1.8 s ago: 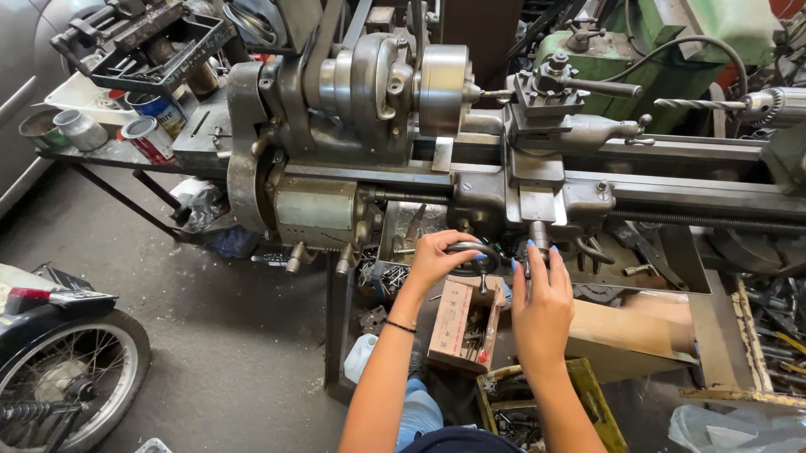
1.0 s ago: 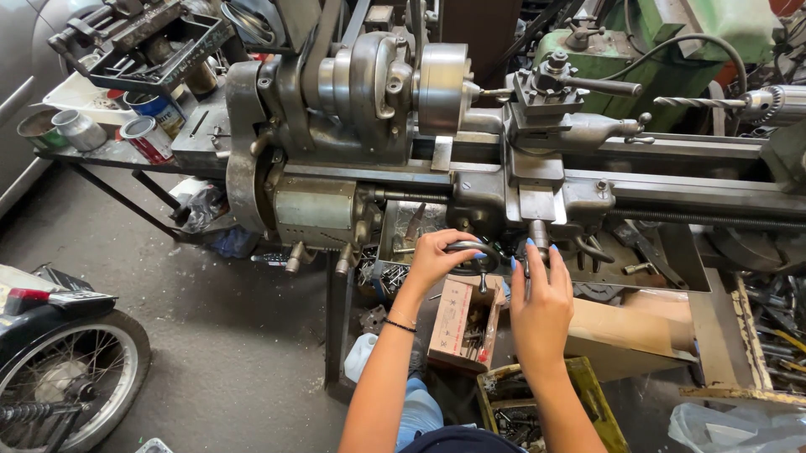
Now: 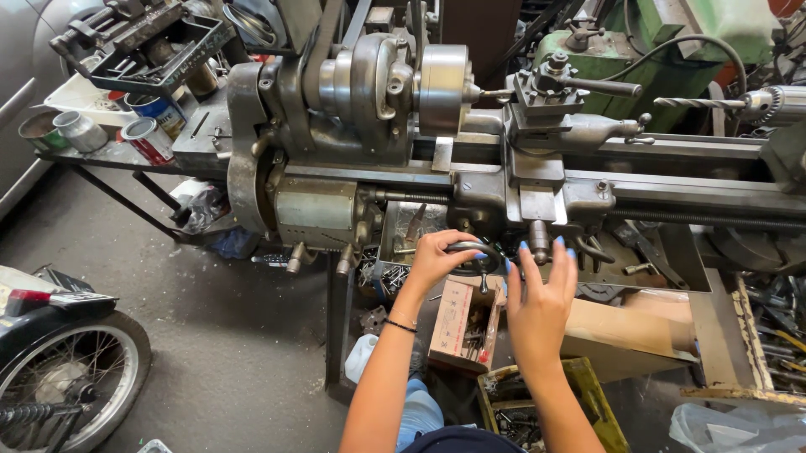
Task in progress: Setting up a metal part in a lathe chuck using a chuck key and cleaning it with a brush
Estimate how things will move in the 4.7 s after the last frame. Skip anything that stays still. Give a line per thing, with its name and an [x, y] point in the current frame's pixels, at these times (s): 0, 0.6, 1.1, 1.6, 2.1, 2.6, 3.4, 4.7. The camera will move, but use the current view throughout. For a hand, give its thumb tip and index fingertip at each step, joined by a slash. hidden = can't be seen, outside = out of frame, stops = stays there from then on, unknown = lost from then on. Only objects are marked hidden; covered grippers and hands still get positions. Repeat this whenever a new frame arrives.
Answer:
right hand: [513, 266]/[524, 251] [516, 267]/[555, 243] [522, 273]/[541, 240] [534, 284]/[520, 241] [531, 278]/[512, 258] [532, 280]/[516, 271] [521, 278]/[518, 288] [520, 268]/[560, 273]

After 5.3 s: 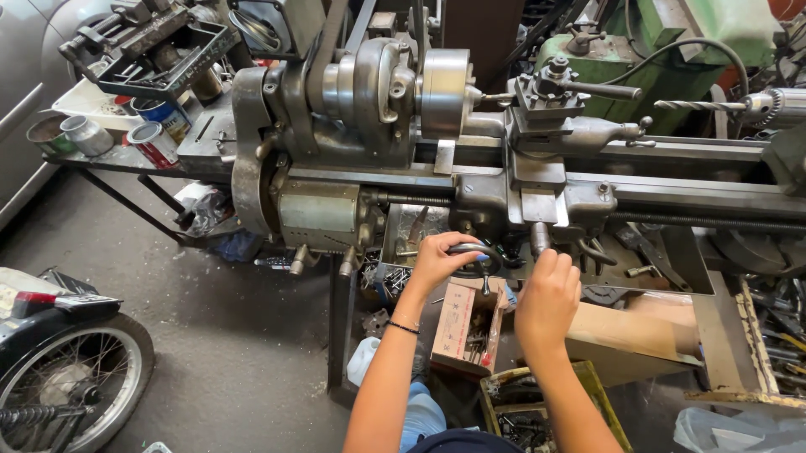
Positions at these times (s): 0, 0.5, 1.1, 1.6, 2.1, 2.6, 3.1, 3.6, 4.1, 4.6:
right hand: [538, 276]/[544, 268] [541, 263]/[540, 270] [546, 261]/[506, 268] [544, 264]/[526, 266] [541, 266]/[538, 268] [540, 268]/[537, 264] [521, 270]/[507, 269] [526, 276]/[518, 279] [538, 276]/[531, 280] [566, 266]/[536, 283]

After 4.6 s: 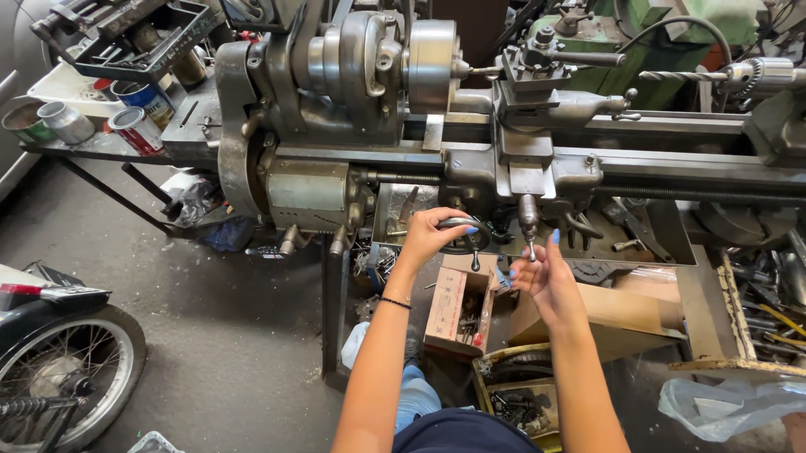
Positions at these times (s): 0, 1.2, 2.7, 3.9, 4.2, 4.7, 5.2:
left hand: [473, 231]/[469, 220] [473, 232]/[469, 219] [486, 240]/[483, 229] stops
right hand: [553, 237]/[525, 255] [519, 234]/[535, 249] [506, 241]/[532, 233] [511, 231]/[542, 257] [511, 231]/[544, 256] [509, 234]/[546, 251] [515, 241]/[539, 243]

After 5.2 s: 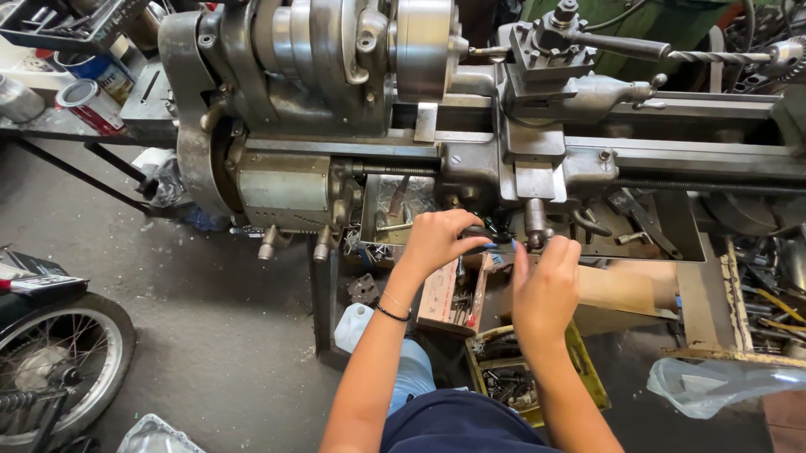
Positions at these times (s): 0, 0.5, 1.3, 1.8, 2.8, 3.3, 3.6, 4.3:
right hand: [520, 247]/[547, 251] [531, 250]/[533, 259] [511, 248]/[551, 243] [533, 253]/[539, 222] [521, 237]/[551, 252] [520, 253]/[553, 233] [534, 250]/[544, 233] [510, 250]/[515, 234]

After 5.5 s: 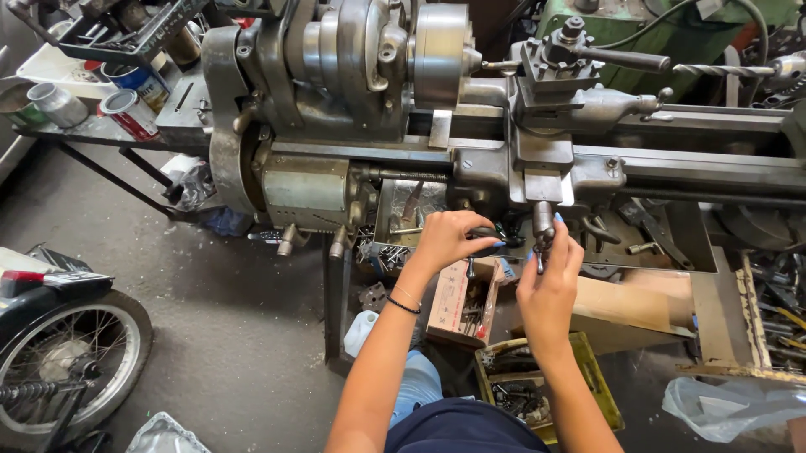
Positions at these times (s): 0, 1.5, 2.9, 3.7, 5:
right hand: [537, 258]/[559, 221] [550, 263]/[534, 223] [550, 270]/[526, 226] [547, 264]/[524, 228] [479, 249]/[483, 239]

